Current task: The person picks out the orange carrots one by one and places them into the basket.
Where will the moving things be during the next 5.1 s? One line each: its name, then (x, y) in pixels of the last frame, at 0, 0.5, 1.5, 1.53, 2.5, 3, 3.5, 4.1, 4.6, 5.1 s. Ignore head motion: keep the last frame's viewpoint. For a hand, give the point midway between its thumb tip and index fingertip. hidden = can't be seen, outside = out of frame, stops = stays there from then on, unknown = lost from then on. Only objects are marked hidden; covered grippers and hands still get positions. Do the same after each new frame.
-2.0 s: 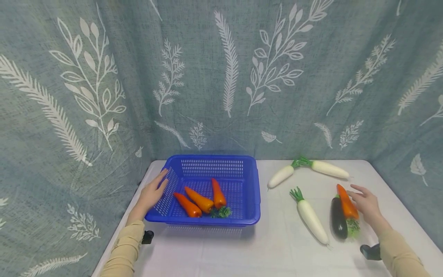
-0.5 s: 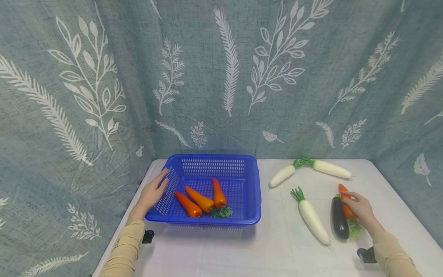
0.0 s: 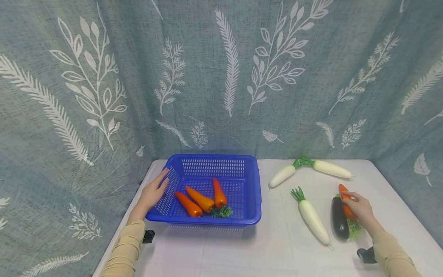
orange carrot with green leaves: (348, 205) (348, 206) (356, 198) (356, 198) (345, 194) (338, 194) (330, 191) (319, 188) (308, 188) (298, 188)
right hand: (332, 194) (332, 194) (340, 186) (340, 186) (328, 181) (318, 180) unknown

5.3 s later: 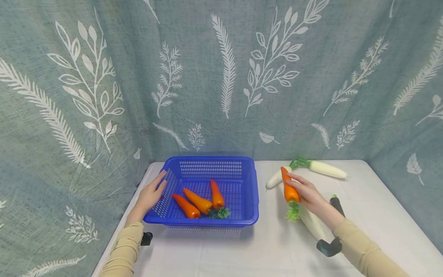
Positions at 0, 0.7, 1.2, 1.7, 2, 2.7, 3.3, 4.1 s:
orange carrot with green leaves: (289, 189) (275, 188) (264, 187) (251, 184) (246, 182) (235, 184) (231, 188) (230, 196)
right hand: (275, 175) (263, 175) (251, 174) (240, 170) (235, 170) (225, 172) (221, 177) (219, 185)

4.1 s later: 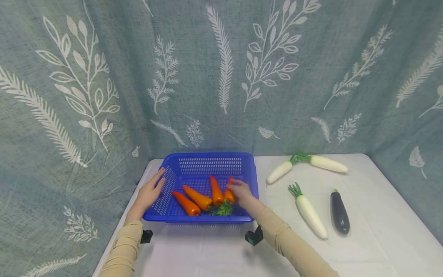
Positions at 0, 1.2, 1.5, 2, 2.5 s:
right hand: (219, 182) (220, 189) (219, 189) (219, 191) (219, 187)

